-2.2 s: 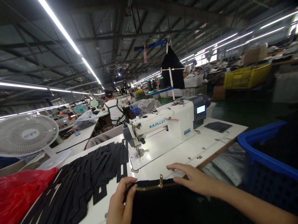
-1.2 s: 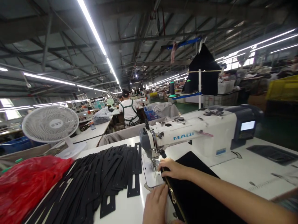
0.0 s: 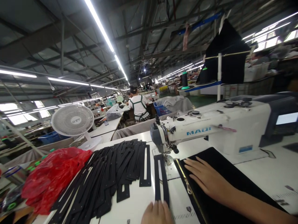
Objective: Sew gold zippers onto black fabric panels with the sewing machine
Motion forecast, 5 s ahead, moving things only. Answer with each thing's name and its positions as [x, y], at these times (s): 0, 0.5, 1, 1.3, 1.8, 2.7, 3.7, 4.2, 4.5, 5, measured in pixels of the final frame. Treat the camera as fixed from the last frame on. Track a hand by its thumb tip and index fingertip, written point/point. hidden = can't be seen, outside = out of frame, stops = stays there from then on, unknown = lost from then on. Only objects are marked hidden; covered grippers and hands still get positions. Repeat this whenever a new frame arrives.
black fabric panel with gold zipper: [221, 189] [222, 188] [227, 192] [227, 192] [228, 191] [227, 186] [220, 178] [221, 176] [222, 178] [219, 178]
black slotted zipper trim strip: [161, 179] [163, 190] [166, 204] [168, 203] [176, 196] [189, 186] [184, 177] [184, 169] [184, 169] [185, 176]
right hand: [189, 174]/[181, 167] [187, 193]/[186, 199] [194, 184]/[182, 177] [195, 180]/[182, 176] [192, 180]/[182, 170] [187, 183]/[177, 171] [181, 176]/[174, 162] [180, 170]/[177, 161] [179, 170]/[178, 161] [187, 183]/[175, 168]

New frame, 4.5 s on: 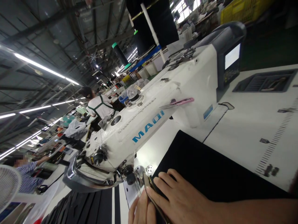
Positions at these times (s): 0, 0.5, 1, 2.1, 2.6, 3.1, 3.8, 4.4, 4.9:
black fabric panel with gold zipper: [205, 179] [203, 193] [190, 189] [184, 175] [181, 171] [182, 172] [183, 185] [183, 187] [184, 189]
black slotted zipper trim strip: [157, 205] [163, 222] [154, 221] [151, 208] [146, 201] [148, 201] [153, 213] [154, 215] [154, 219]
right hand: [153, 207]/[147, 188] outside/[144, 213] outside/[137, 207] [152, 198]/[133, 186] [143, 204]/[135, 186] [148, 210]/[137, 191] [150, 216]/[134, 203] [152, 216]/[133, 201] [151, 216]/[132, 202]

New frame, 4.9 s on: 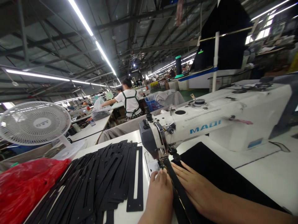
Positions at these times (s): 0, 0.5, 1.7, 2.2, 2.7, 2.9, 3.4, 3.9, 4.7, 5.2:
black fabric panel with gold zipper: [217, 185] [214, 181] [225, 201] [210, 181] [206, 177] [202, 174] [211, 178] [212, 177] [212, 180] [202, 166]
black slotted zipper trim strip: [178, 194] [175, 188] [181, 201] [173, 182] [167, 170] [170, 178] [171, 176] [175, 177] [171, 177] [166, 164]
left hand: [165, 179]/[170, 173] [164, 176]/[170, 172] [169, 196]/[176, 188] [165, 178]/[169, 172] [163, 173]/[167, 176] [160, 180]/[167, 175] [173, 207]/[184, 199] [171, 201]/[174, 198] [172, 197]/[180, 192] [163, 180]/[172, 176]
right hand: [178, 190]/[163, 173] [176, 183]/[164, 174] unknown

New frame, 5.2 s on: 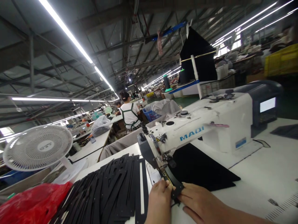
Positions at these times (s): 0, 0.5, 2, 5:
black fabric panel with gold zipper: [198, 171] [194, 167] [186, 160] [201, 187]
black slotted zipper trim strip: [167, 174] [165, 175] [164, 171] [199, 181]
left hand: [166, 191]/[174, 186] [163, 197]/[172, 192] [162, 181]/[167, 177] [182, 205]/[190, 200]
right hand: [185, 207]/[173, 202] [183, 199]/[180, 205] [173, 175]/[166, 180] unknown

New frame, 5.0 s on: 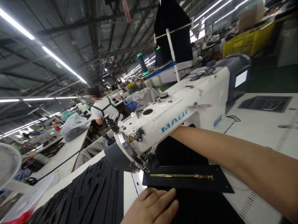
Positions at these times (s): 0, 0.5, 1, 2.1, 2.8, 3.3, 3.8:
black fabric panel with gold zipper: [189, 184] [188, 180] [200, 195] [197, 181] [203, 186] [194, 179] outside
black slotted zipper trim strip: [186, 177] [167, 163] [167, 162] [171, 153] [172, 152] [167, 157] outside
left hand: [171, 216]/[179, 205] [192, 201]/[196, 186] [149, 200]/[155, 191] [147, 184]/[153, 184] [147, 181]/[152, 182] [145, 193]/[151, 187] outside/[188, 221]

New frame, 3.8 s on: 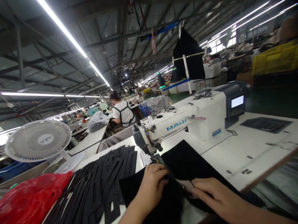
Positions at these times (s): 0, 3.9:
black fabric panel with gold zipper: [179, 184] [190, 164]
black slotted zipper trim strip: [175, 179] [179, 175]
left hand: [166, 183]/[174, 176] [158, 176]/[166, 167]
right hand: [191, 190]/[197, 205] [207, 200]/[193, 184]

